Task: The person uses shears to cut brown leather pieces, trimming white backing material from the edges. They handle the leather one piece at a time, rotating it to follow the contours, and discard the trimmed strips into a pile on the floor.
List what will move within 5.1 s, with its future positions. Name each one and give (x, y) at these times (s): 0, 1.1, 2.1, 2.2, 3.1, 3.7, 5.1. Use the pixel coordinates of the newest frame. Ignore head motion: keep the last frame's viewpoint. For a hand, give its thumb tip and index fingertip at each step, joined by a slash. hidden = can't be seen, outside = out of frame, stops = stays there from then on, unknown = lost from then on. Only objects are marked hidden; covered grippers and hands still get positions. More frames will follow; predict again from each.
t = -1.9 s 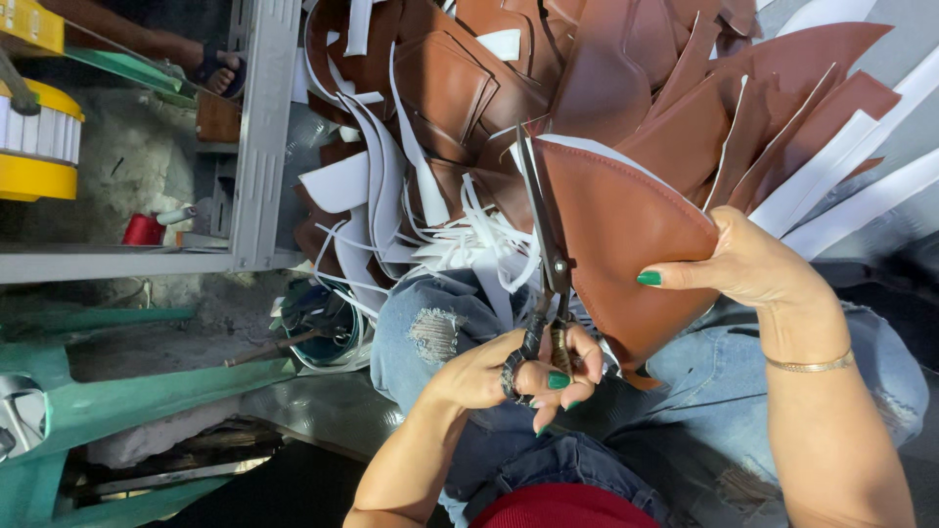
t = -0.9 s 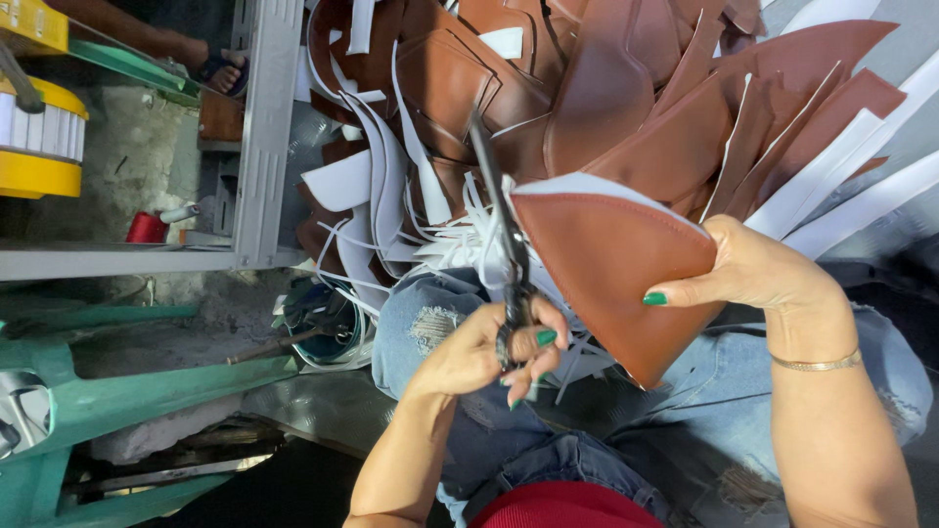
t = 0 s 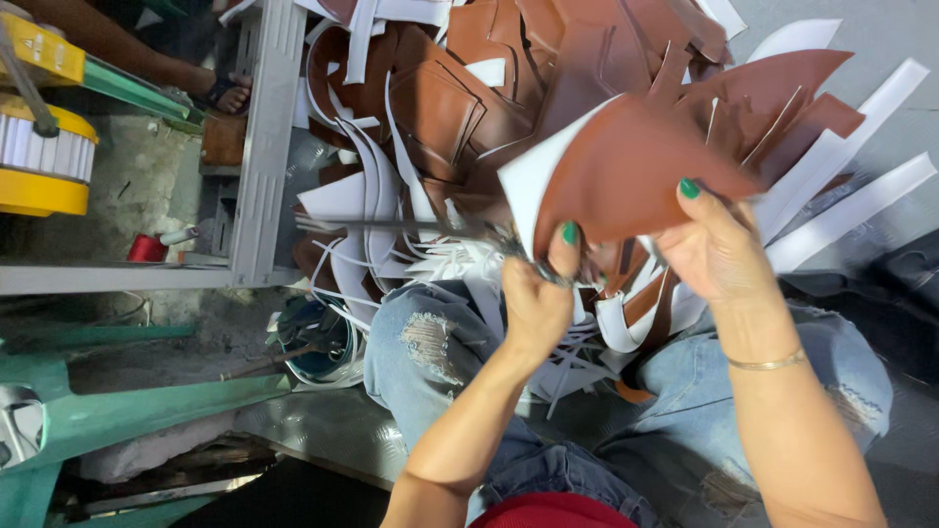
metal shears with black wrapped handles: (462, 230) (629, 343) (628, 343) (628, 340) (604, 335) (610, 339) (598, 332)
wide pointed brown leather piece: (624, 173) (686, 176) (660, 195) (656, 194) (631, 207) (671, 194) (665, 182)
left hand: (571, 235)/(581, 236) (615, 463)/(657, 453) (606, 445)/(647, 450) (613, 445)/(645, 451) (612, 433)/(634, 439) (600, 440)/(626, 443) (587, 436)/(614, 442)
right hand: (689, 188)/(648, 157) (738, 179)/(774, 151) (705, 180)/(714, 149) (692, 181)/(698, 152) (660, 188)/(664, 156) (732, 156)/(708, 131) (680, 196)/(698, 125)

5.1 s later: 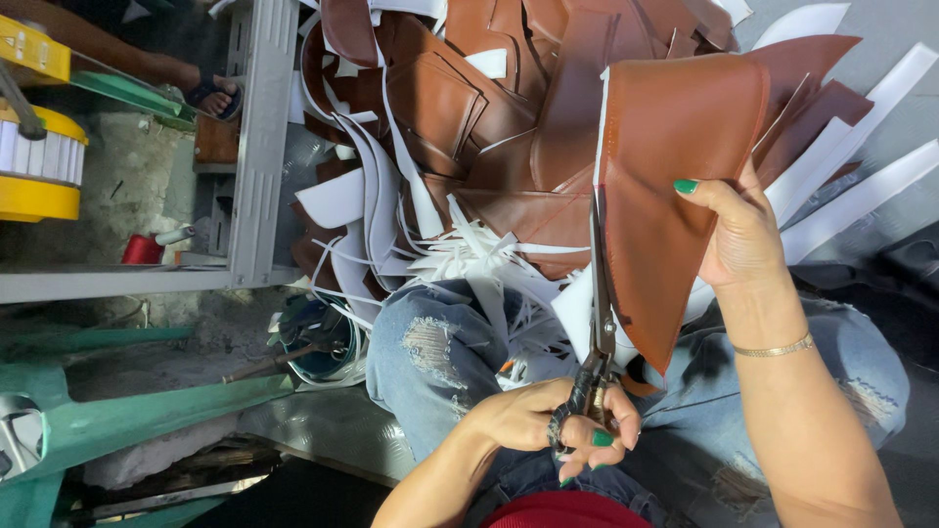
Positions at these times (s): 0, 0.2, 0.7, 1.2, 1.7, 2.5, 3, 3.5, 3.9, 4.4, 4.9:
metal shears with black wrapped handles: (603, 331) (600, 332) (592, 316) (584, 303) (600, 334) (597, 327) (587, 307) (593, 322) (594, 325) (599, 316) (594, 295)
wide pointed brown leather piece: (672, 176) (678, 177) (657, 182) (642, 192) (678, 209) (656, 185) (646, 178) (671, 172) (667, 172) (645, 187) (634, 187)
left hand: (593, 439)/(620, 443) (593, 441)/(620, 442) (570, 423)/(618, 427) (578, 413)/(609, 413) (585, 455)/(612, 444) (588, 444)/(615, 435) (575, 425)/(613, 412) (581, 422)/(598, 409) (575, 435)/(602, 431) (584, 426)/(617, 424) (598, 405)/(626, 402)
right hand: (688, 190)/(707, 116) (690, 190)/(710, 114) (672, 205)/(683, 137) (665, 216)/(667, 150) (763, 155)/(710, 121) (693, 195)/(695, 101) (685, 217)/(680, 124) (687, 182)/(680, 148) (687, 183)/(680, 149) (663, 202)/(652, 167) (651, 215)/(637, 188)

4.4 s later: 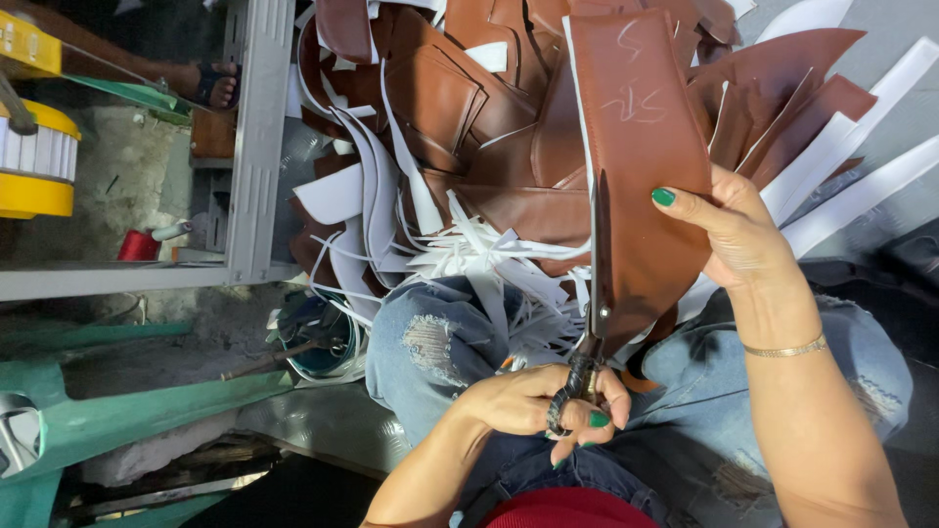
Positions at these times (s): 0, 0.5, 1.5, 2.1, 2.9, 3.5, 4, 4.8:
metal shears with black wrapped handles: (599, 314) (594, 292) (602, 304) (592, 288) (571, 268) (544, 254) (531, 253) (399, 115)
wide pointed brown leather piece: (646, 183) (635, 184) (661, 184) (632, 198) (616, 211) (621, 225) (620, 226) (661, 161)
left hand: (583, 424)/(616, 422) (598, 403)/(625, 400) (599, 412)/(623, 402) (602, 398)/(628, 393) (583, 379)/(613, 371) (551, 360)/(584, 358) (542, 364)/(578, 354) (426, 167)/(430, 167)
right hand: (664, 199)/(652, 164) (652, 212)/(637, 185) (659, 211)/(643, 189) (633, 233)/(620, 209) (623, 256)/(609, 230) (628, 273)/(612, 251) (625, 281)/(612, 256) (699, 158)/(790, 91)

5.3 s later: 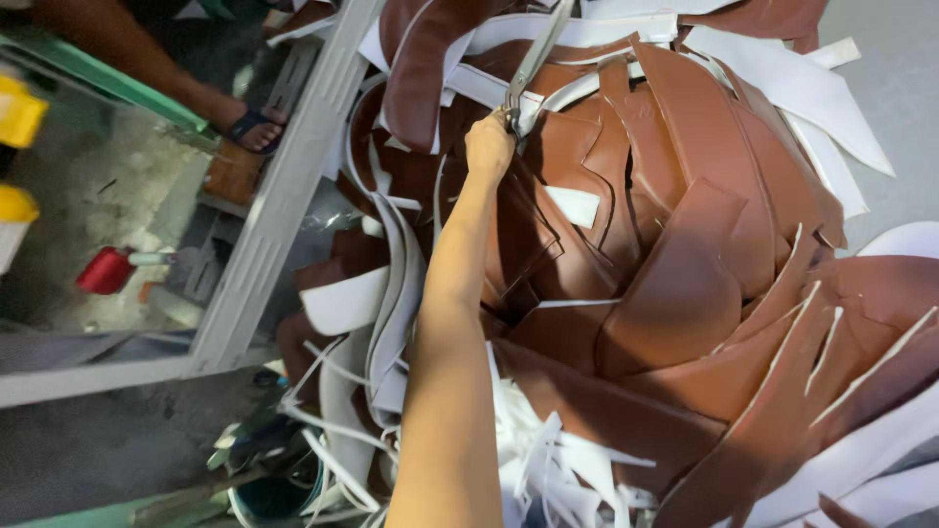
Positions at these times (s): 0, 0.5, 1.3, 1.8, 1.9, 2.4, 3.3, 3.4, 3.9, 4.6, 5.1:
metal shears with black wrapped handles: (524, 76) (534, 52) (736, 464) outside outside outside outside outside (580, 478) outside outside
left hand: (507, 127)/(510, 112) (521, 93)/(525, 80) outside outside outside outside outside outside outside outside outside
right hand: (802, 503)/(827, 442) (779, 498)/(806, 430) (818, 509)/(796, 476) outside outside outside outside outside outside outside outside

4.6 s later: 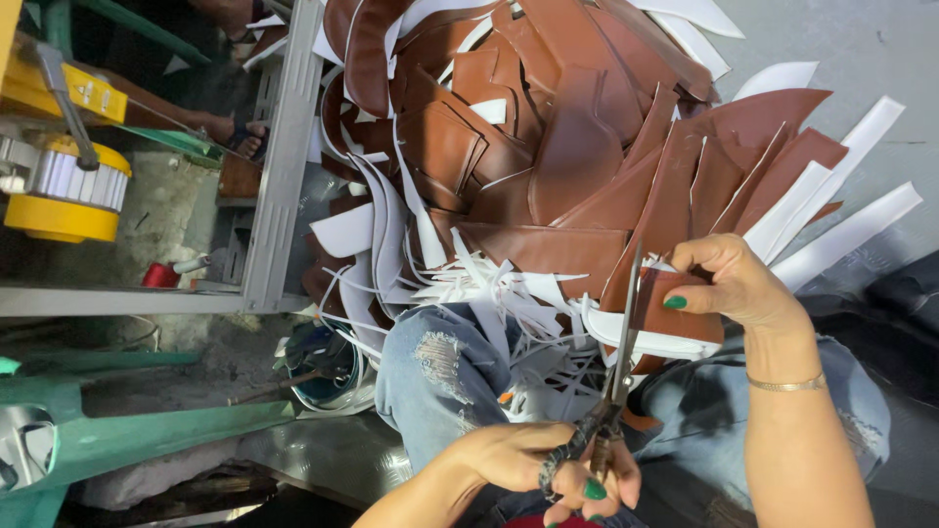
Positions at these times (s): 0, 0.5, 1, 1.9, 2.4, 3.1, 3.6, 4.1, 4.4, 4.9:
metal shears with black wrapped handles: (618, 384) (613, 377) (550, 292) (606, 366) (618, 375) (616, 380) (616, 353) (611, 375) (605, 366) (617, 369)
narrow brown leather strip with white backing: (672, 311) (670, 316) (642, 325) (706, 201) (663, 222) (664, 225) (644, 230) (659, 261) (667, 227) (667, 214)
left hand: (581, 498)/(606, 509) (586, 483)/(611, 505) (599, 339)/(605, 352) (614, 454)/(632, 439) (603, 474)/(619, 468) (610, 477)/(627, 482) (620, 454)/(637, 457) (600, 468)/(618, 470) (601, 455)/(609, 438) (613, 453)/(625, 442)
right hand: (673, 303)/(688, 293) (667, 306)/(687, 292) (629, 321)/(628, 295) (749, 178)/(738, 163) (698, 193)/(693, 182) (700, 195)/(696, 178) (673, 211)/(670, 194) (704, 183)/(657, 188) (697, 184)/(682, 169) (700, 193)/(682, 190)

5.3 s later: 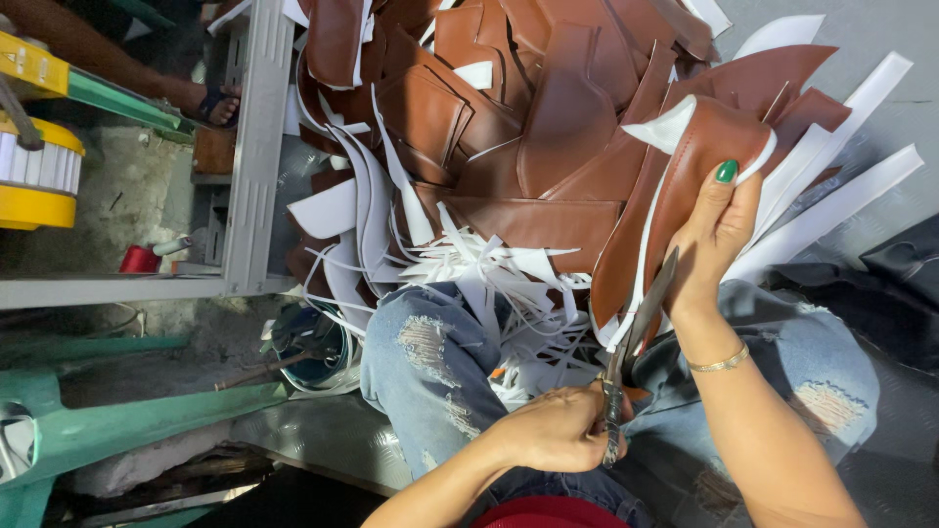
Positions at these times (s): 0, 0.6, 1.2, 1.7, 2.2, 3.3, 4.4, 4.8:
metal shears with black wrapped handles: (619, 361) (632, 345) (622, 336) (617, 313) (616, 326) (618, 336) (638, 338) (639, 342)
narrow brown leather strip with white backing: (687, 183) (698, 178) (659, 189) (654, 185) (657, 242) (704, 165) (697, 177) (694, 173)
left hand: (612, 442)/(618, 419) (627, 451)/(637, 454) (613, 441)/(638, 435) (623, 427)/(636, 418) (609, 425)/(625, 423) (603, 409)/(600, 391) (636, 419)/(639, 398) (637, 425)/(655, 412)
right hand: (724, 171)/(702, 178) (731, 170)/(710, 185) (688, 178)/(668, 192) (679, 183)/(666, 167) (724, 157)/(663, 163) (744, 161)/(737, 150) (735, 168)/(728, 158) (734, 170)/(725, 156)

